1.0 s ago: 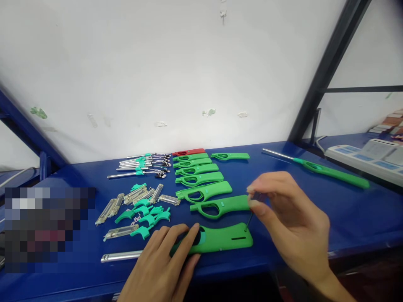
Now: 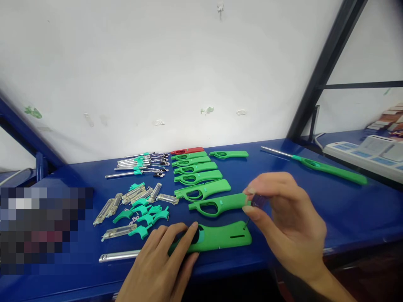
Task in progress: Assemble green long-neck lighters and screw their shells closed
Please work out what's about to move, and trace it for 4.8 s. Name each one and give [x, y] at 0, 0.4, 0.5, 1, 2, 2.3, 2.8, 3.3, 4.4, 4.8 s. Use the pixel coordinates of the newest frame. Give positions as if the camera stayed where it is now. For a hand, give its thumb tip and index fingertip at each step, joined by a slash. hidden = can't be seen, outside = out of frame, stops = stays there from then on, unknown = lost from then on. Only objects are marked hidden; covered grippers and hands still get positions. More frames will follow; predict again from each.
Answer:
purple-handled screwdriver: [257, 203] [255, 202] [254, 197] [257, 206] [253, 197] [256, 204] [252, 200] [252, 196] [255, 201] [264, 203]
right hand: [247, 205]/[251, 191] [249, 205]/[253, 187] [252, 202]/[252, 180] [249, 210]/[251, 190] [250, 207]/[252, 180] [249, 210]/[255, 189] [249, 208]/[248, 181] [246, 207]/[252, 176] [245, 207]/[257, 183] [256, 207]/[250, 185]

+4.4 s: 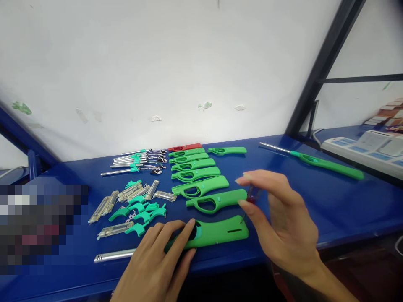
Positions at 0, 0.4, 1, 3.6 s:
purple-handled screwdriver: [252, 197] [261, 199] [272, 222] [262, 236]
left hand: [188, 249]/[196, 222] [188, 250]/[197, 221] [188, 250]/[196, 222] [141, 234]/[148, 221]
right hand: [243, 203]/[254, 179] [253, 203]/[247, 182] [242, 221]/[242, 225] [234, 242]/[228, 218]

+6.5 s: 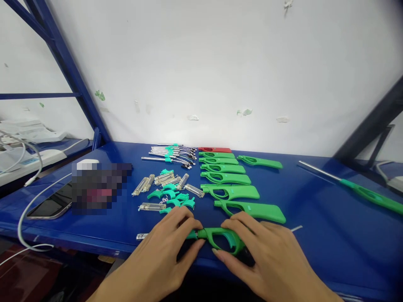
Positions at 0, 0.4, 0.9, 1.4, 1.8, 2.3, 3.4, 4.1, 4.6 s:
purple-handled screwdriver: [295, 229] [301, 238] [309, 250] [317, 263] [302, 261] [298, 257] [299, 254] [304, 255] [307, 261]
green lighter body shell: [234, 241] [235, 243] [245, 245] [249, 243] [247, 244] [244, 243] [249, 242] [253, 242] [252, 237]
green shell cover half: [237, 238] [241, 236] [286, 228] [331, 220] stops
metal neck tube with teal collar and wires: [189, 235] [193, 235] [198, 233] [152, 234] [159, 231] stops
teal plastic trigger: [229, 239] [229, 241] [229, 241] [229, 241] [230, 241] [208, 227] [138, 200] stops
left hand: [197, 237]/[204, 235] [197, 236]/[203, 237] [201, 235]/[209, 231] [216, 232]/[221, 238] [211, 231]/[218, 239] [190, 215]/[197, 221] [212, 232]/[230, 231] [217, 226]/[236, 234] [214, 226]/[233, 233]

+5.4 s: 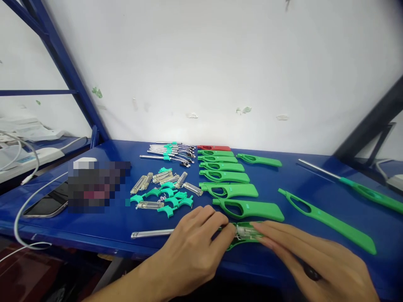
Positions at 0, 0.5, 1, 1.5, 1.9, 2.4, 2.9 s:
purple-handled screwdriver: [310, 270] [309, 265] [299, 256] [294, 254] stops
metal neck tube with teal collar and wires: [154, 233] [154, 233] [154, 233] [194, 230] [183, 224] [184, 221] [156, 152]
left hand: [222, 230]/[234, 232] [159, 195]/[162, 204] [159, 193]/[162, 199] [182, 234]/[197, 233] [153, 239]/[199, 220] [192, 225]/[208, 224] [165, 154]/[166, 155]
right hand: [272, 241]/[252, 230] [271, 236]/[255, 224] [266, 231]/[252, 224] [257, 235]/[248, 228] stops

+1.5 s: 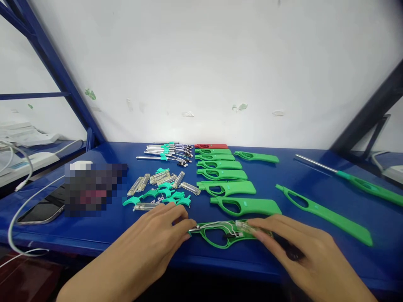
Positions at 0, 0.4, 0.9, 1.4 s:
metal neck tube with teal collar and wires: [192, 230] [181, 225] [181, 222] [151, 153]
left hand: [180, 235]/[195, 233] [150, 241]/[197, 220] [189, 225]/[205, 224] [160, 155]/[162, 155]

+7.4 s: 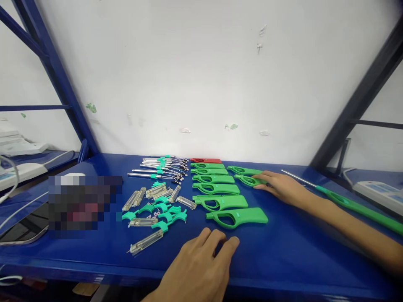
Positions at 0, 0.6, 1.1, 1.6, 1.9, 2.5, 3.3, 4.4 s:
purple-handled screwdriver: hidden hidden hidden [294, 279] [289, 269] [294, 257] [301, 230] [294, 219]
green long-neck lighter: [343, 201] hidden hidden [246, 261] [237, 253] stops

